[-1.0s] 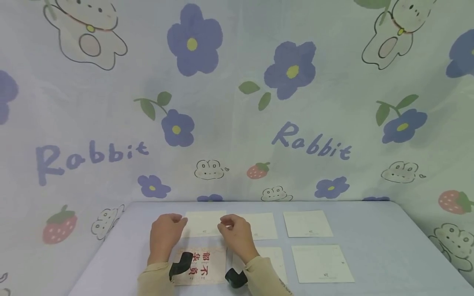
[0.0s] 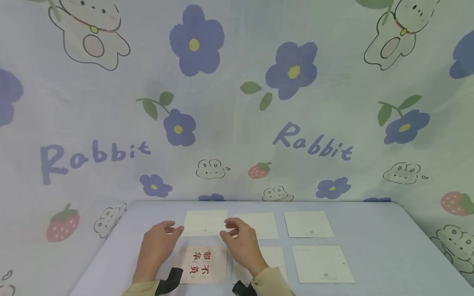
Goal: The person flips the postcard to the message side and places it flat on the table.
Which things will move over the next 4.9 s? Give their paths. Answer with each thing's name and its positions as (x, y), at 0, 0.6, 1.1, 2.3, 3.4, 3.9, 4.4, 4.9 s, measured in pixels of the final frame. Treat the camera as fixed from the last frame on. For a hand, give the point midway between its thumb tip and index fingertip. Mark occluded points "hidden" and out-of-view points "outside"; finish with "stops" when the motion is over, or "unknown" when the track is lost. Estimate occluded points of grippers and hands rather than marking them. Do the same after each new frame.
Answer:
pink postcard with red Chinese characters: (200, 265) (200, 265) (200, 265) (198, 265) (196, 260) (195, 256) (194, 251) (195, 249)
left hand: (167, 228) (160, 243) (159, 249) (167, 252) (166, 250) (161, 249) stops
right hand: (214, 229) (212, 242) (211, 248) (208, 257) (211, 252) (212, 250) stops

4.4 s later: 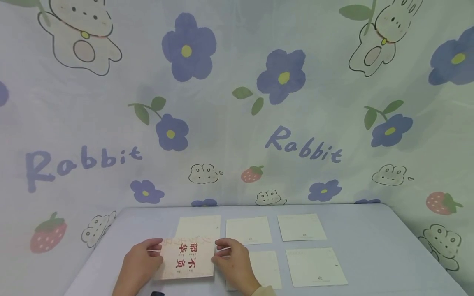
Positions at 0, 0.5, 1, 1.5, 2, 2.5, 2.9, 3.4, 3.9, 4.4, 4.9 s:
pink postcard with red Chinese characters: (187, 257) (188, 255) (188, 253) (189, 252) (189, 252) (190, 250) (190, 249) (190, 247) (190, 246) (189, 249) (190, 250)

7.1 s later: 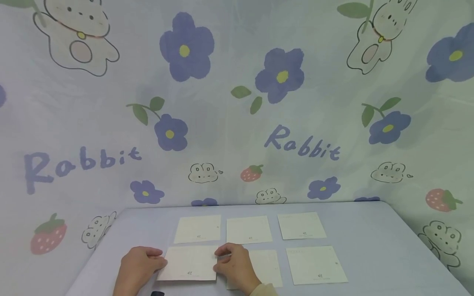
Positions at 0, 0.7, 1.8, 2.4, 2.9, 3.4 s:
left hand: (153, 263) (154, 265) (155, 268) (154, 268) (154, 257) (152, 244)
right hand: (206, 264) (206, 266) (205, 270) (204, 270) (204, 264) (210, 247)

